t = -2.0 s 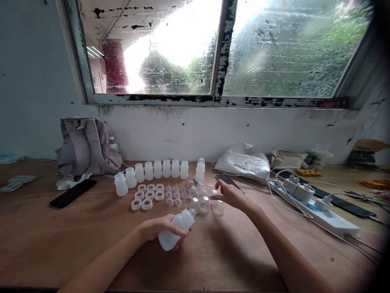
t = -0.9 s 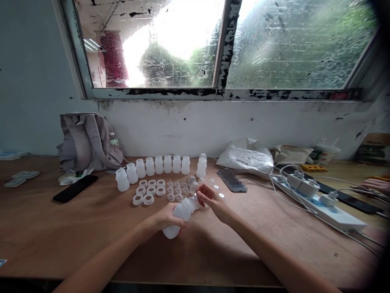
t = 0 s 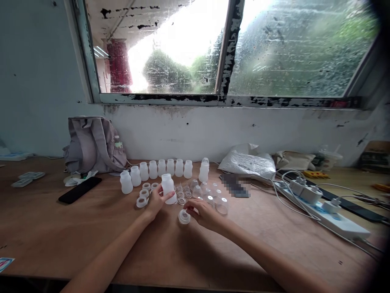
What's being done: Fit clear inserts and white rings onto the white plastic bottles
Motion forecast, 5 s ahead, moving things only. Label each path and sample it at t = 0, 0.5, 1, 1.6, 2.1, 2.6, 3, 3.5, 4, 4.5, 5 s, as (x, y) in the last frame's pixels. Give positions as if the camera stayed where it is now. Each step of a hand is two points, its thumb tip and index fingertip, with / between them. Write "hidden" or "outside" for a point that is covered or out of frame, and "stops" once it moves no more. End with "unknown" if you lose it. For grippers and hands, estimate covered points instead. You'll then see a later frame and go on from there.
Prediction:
white plastic bottle: (169, 190) (180, 171) (198, 164) (201, 170) stops
white screw ring: (184, 217) (184, 218) (184, 218) (184, 218) (184, 218) (184, 217) (178, 208) (177, 215) (173, 216) (162, 204) (163, 203)
clear nipple insert: (184, 213) (184, 214) (184, 214) (184, 214) (184, 214) (185, 213) (179, 206) (179, 212) (183, 209) (190, 199) (191, 199)
left hand: (173, 192)/(170, 186) (185, 175)/(178, 162) (204, 169)/(198, 156) (203, 176)/(202, 162) (195, 170)/(195, 164) (189, 224)/(188, 210) (182, 212)/(184, 201) (182, 221)/(182, 211) (180, 223)/(182, 213) (167, 205)/(170, 198) (168, 203)/(169, 197)
right hand: (187, 208)/(184, 208) (204, 166)/(208, 154) (209, 164)/(212, 157) (207, 173)/(210, 166) (208, 161)/(212, 153) (190, 200)/(192, 204) (183, 212)/(183, 207) (186, 220)/(182, 217) (189, 219)/(183, 214) (193, 201)/(191, 199) (191, 197)/(188, 194)

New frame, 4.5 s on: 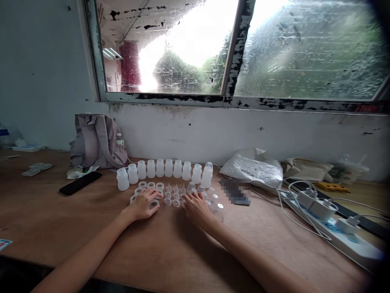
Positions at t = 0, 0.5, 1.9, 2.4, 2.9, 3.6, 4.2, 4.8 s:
white plastic bottle: (207, 178) (207, 178) (209, 173) (165, 195) (164, 197) (162, 196) (164, 191) (165, 196)
white screw ring: (208, 169) (208, 169) (210, 163) (172, 186) (173, 192) (174, 189) (168, 179) (165, 182)
clear nipple insert: hidden hidden hidden hidden hidden (181, 187) (171, 173) (167, 176)
clear dome cap: (209, 165) (209, 165) (211, 160) (173, 183) (177, 189) (177, 187) (206, 209) (214, 219)
left hand: (159, 206)/(162, 199) (160, 203)/(161, 197) (161, 198)/(163, 195) (164, 207)/(164, 189) (158, 195)/(162, 197) (156, 186)/(161, 205) (158, 194)/(163, 196) (163, 206)/(167, 202)
right hand: (187, 204)/(184, 201) (184, 200)/(182, 196) (207, 162)/(212, 154) (176, 185)/(177, 181) (180, 184)/(180, 186) (181, 185)/(181, 181) (202, 209)/(205, 200) (214, 212)/(217, 207)

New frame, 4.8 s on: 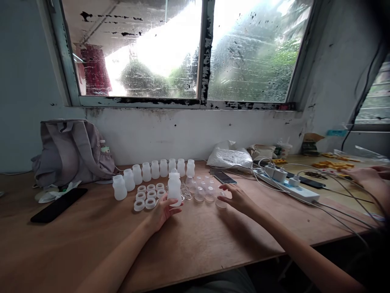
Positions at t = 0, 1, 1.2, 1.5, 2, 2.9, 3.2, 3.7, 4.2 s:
white plastic bottle: (174, 191) (178, 202) (175, 199) (172, 195) (176, 199) (159, 188) (167, 185) (202, 160) (200, 166)
white screw ring: (174, 177) (181, 185) (177, 182) (176, 176) (183, 180) (175, 212) stops
clear nipple insert: (175, 171) (178, 175) (179, 176) (177, 171) (185, 176) (175, 208) stops
left hand: (177, 200)/(178, 195) (178, 201)/(189, 203) (174, 198)/(184, 198) (172, 195)/(183, 195) (173, 196)/(187, 201) (169, 191)/(166, 188) (173, 194)/(167, 187) (178, 199)/(175, 187) (179, 206)/(176, 205)
right hand: (218, 195)/(219, 190) (180, 175)/(173, 175) unknown

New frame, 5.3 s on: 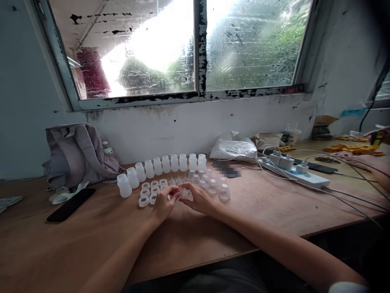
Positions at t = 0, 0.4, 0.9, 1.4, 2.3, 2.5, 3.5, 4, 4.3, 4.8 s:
white screw ring: hidden hidden hidden hidden (164, 199) (164, 199) (176, 201) (175, 204) (174, 203) (175, 208)
white screw ring: (185, 194) (185, 197) (189, 191) (182, 193) (132, 198) stops
clear nipple insert: (181, 192) (180, 193) (178, 199) (179, 201) (179, 201) (179, 201) (179, 201) (179, 201) (179, 201) (175, 208)
left hand: (179, 193)/(181, 190) (175, 193)/(181, 193) (179, 202)/(180, 195) (180, 197)/(183, 190) (135, 200)/(137, 194) (139, 194)/(145, 190) (177, 208)/(179, 200) (178, 208)/(180, 201) (177, 208)/(178, 199) (179, 216)/(181, 203)
right hand: (181, 199)/(180, 188) (182, 202)/(180, 191) (184, 195)/(183, 183) (183, 195)/(183, 188) (184, 196)/(182, 197) (184, 197)/(182, 199) (178, 212)/(177, 207) (185, 204)/(177, 198) stops

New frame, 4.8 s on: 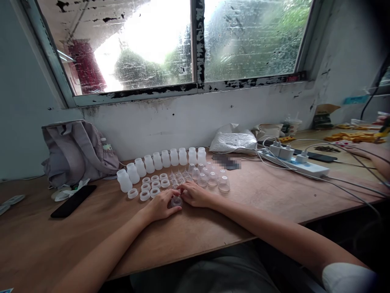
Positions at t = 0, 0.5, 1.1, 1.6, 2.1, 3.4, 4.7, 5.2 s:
white plastic bottle: (124, 181) (124, 181) (124, 181) (124, 181) (124, 181) (136, 178) (170, 194) (170, 198)
white screw ring: (176, 201) (174, 197) (179, 195) (183, 191) (184, 192) hidden hidden (181, 194)
clear nipple insert: (176, 201) (174, 194) (179, 194) (183, 189) (184, 190) hidden hidden hidden
left hand: (180, 209)/(182, 195) (172, 189)/(173, 192) (174, 196)/(179, 193) (170, 200)/(179, 189) (171, 201)/(180, 190) (140, 175)/(136, 171) (176, 200)/(174, 188) (177, 208)/(175, 189)
right hand: (184, 196)/(177, 192) (185, 198)/(178, 191) (186, 194)/(183, 193) (185, 190)/(183, 188) (186, 190)/(184, 188) (183, 184)/(178, 175) (185, 189)/(188, 192) (179, 197)/(178, 192)

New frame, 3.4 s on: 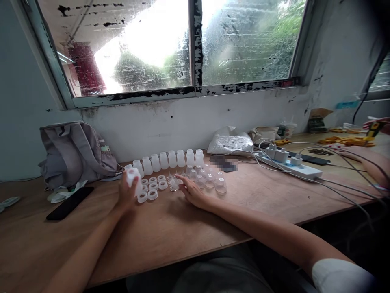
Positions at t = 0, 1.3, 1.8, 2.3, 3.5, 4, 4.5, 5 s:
white plastic bottle: (133, 180) (168, 196) (167, 200) (169, 200) (165, 192) stops
white screw ring: hidden hidden (178, 196) (179, 197) (172, 187) (171, 186) (173, 186) (173, 189)
clear dome cap: hidden hidden hidden (200, 183) (197, 187) (180, 178) (177, 182) (177, 185)
left hand: (137, 177)/(134, 173) (174, 202)/(172, 190) (174, 210)/(173, 191) (175, 210)/(173, 193) (173, 197)/(169, 186) stops
right hand: (181, 186)/(176, 177) (182, 190)/(185, 194) (176, 199)/(176, 194) (174, 204)/(174, 193) (197, 181)/(195, 178) (186, 173)/(182, 171) (182, 178)/(179, 177) (180, 181)/(181, 184)

